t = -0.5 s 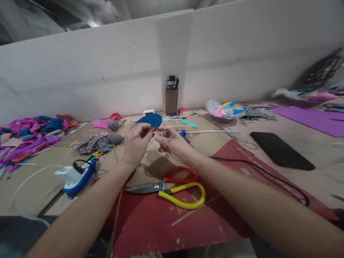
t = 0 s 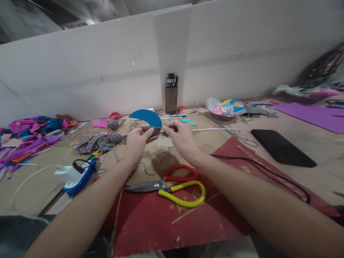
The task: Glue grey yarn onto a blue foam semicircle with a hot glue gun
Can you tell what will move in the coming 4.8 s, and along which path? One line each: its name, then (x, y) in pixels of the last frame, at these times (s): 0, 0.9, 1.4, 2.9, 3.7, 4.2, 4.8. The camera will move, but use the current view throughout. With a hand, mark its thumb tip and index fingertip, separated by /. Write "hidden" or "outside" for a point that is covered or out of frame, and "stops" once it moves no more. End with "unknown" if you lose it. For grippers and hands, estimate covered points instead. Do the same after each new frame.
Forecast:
blue foam semicircle: (147, 117) (147, 117) (152, 120) (160, 121) (152, 117) stops
blue hot glue gun: (182, 132) (182, 132) (182, 132) (182, 132) (176, 133) (186, 100) (166, 116)
grey yarn strand: (160, 133) (160, 132) (159, 134) (155, 135) (151, 142) stops
left hand: (155, 129)/(153, 128) (155, 128)/(155, 128) (157, 128)/(155, 130) (152, 126)/(151, 128) (142, 123)/(143, 125) (145, 125)/(145, 125) (145, 125)/(146, 127)
right hand: (164, 127)/(165, 129) (163, 127)/(165, 130) (161, 128)/(162, 132) (158, 136)/(152, 135) (178, 140)/(181, 137) (186, 110)/(186, 108) (168, 127)/(165, 116)

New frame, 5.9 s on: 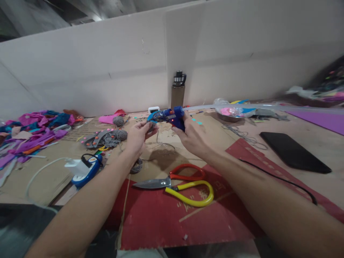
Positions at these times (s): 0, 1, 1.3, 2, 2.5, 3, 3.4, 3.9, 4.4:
blue foam semicircle: (153, 115) (153, 114) (153, 113) (152, 112) (157, 112) (168, 117) (171, 116) (172, 115) (174, 115)
blue hot glue gun: (174, 116) (174, 116) (174, 116) (175, 116) (180, 128) (187, 133) stops
grey yarn strand: (157, 140) (156, 139) (156, 139) (155, 138) (155, 138) (159, 137) (166, 130) stops
left hand: (153, 122)/(153, 124) (150, 121)/(149, 121) (150, 120)/(147, 121) (146, 119)/(145, 120) (150, 119)/(148, 120) (161, 124)/(160, 122) (162, 122)/(161, 123) stops
right hand: (175, 126)/(174, 117) (175, 126)/(174, 115) (175, 126)/(175, 112) (176, 126)/(175, 114) (179, 133)/(182, 135) (160, 132)/(164, 127) (170, 122)/(172, 127) (171, 122)/(171, 126) (169, 124)/(170, 126)

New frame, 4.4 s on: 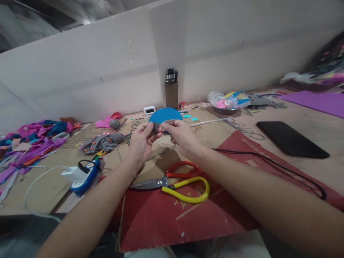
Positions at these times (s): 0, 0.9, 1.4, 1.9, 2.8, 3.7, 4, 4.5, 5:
blue foam semicircle: (165, 115) (162, 117) (150, 116) (150, 118) (143, 115) (132, 112) (132, 113) (134, 114) (136, 114)
blue hot glue gun: (177, 132) (177, 132) (177, 132) (177, 132) (177, 132) (177, 132) (173, 131) (162, 108) (158, 116)
grey yarn strand: (160, 129) (160, 132) (160, 130) (160, 132) (158, 131) (156, 140) (154, 139) (150, 140) (151, 142)
left hand: (154, 123)/(155, 124) (159, 128)/(156, 125) (161, 130)/(160, 130) (160, 130)/(156, 130) (153, 125)/(149, 126) (142, 120)/(142, 122) (145, 123)/(143, 123) (145, 125)/(144, 124) (147, 126)/(146, 127)
right hand: (161, 124)/(163, 125) (159, 126)/(162, 128) (162, 128)/(158, 130) (164, 128)/(164, 129) (163, 127)/(164, 131) (179, 124)/(184, 126) (181, 137)/(182, 136) (176, 122)/(174, 113) (166, 126)/(164, 116)

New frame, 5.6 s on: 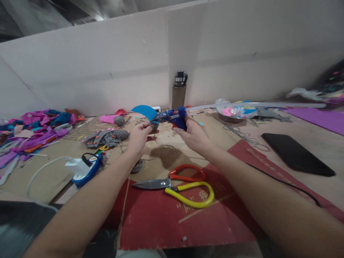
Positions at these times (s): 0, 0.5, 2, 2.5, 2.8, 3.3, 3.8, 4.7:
blue foam semicircle: (146, 111) (144, 111) (140, 109) (140, 110) (144, 111) (153, 112) (156, 114) (158, 113)
blue hot glue gun: (175, 117) (175, 116) hidden (181, 117) (181, 132) (190, 131) stops
grey yarn strand: (157, 142) (156, 140) (157, 139) (157, 139) (157, 139) (164, 129) (169, 131) (170, 130)
left hand: (155, 125)/(154, 126) (154, 124)/(153, 124) (151, 123)/(148, 122) (150, 122)/(149, 121) (153, 124)/(150, 123) (161, 125)/(158, 126) (166, 128)/(162, 126) (167, 128)/(164, 127)

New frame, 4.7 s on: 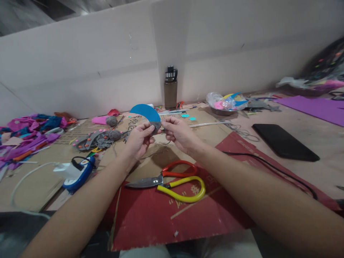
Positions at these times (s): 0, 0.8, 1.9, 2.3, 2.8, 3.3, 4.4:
blue foam semicircle: (147, 112) (157, 119) (164, 114) (166, 114) (165, 119) (162, 119) (147, 111)
grey yarn strand: (160, 128) (159, 131) (157, 130) (158, 131) (156, 132) (156, 131) (146, 134)
left hand: (157, 126)/(155, 126) (159, 128)/(156, 127) (154, 124)/(152, 125) (156, 127)/(155, 126) (154, 127)/(153, 128) (152, 126)/(151, 127) (138, 119)/(140, 121)
right hand: (161, 123)/(164, 125) (158, 126)/(163, 128) (157, 126)/(160, 127) (159, 126)/(161, 129) (159, 129)/(160, 131) (159, 131)/(159, 134) (179, 134)/(181, 134)

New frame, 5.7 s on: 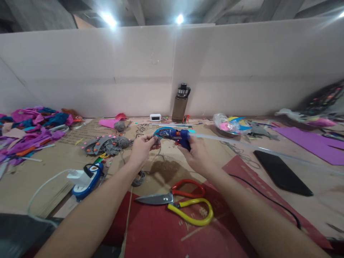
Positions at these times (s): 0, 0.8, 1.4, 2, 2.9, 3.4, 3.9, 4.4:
blue foam semicircle: (162, 130) (162, 130) (163, 131) (162, 130) (159, 127) (159, 124) (171, 133) (175, 131)
blue hot glue gun: (178, 135) (177, 137) (178, 137) (178, 136) (179, 136) (181, 136) (192, 145) hidden
grey yarn strand: (160, 149) (160, 150) (160, 150) (158, 150) (156, 148) (157, 149) (161, 148) (168, 143)
left hand: (160, 136)/(158, 139) (161, 137)/(159, 139) (160, 136)/(159, 139) (158, 135)/(156, 137) (155, 133)/(154, 135) (152, 131)/(151, 133) (163, 139)/(162, 136) (165, 136)/(165, 137)
right hand: (180, 146)/(177, 139) (179, 146)/(178, 141) (179, 146)/(178, 141) (180, 145)/(179, 140) (181, 145)/(180, 139) (179, 145)/(180, 140) (168, 144)/(171, 139) (173, 138)/(173, 142)

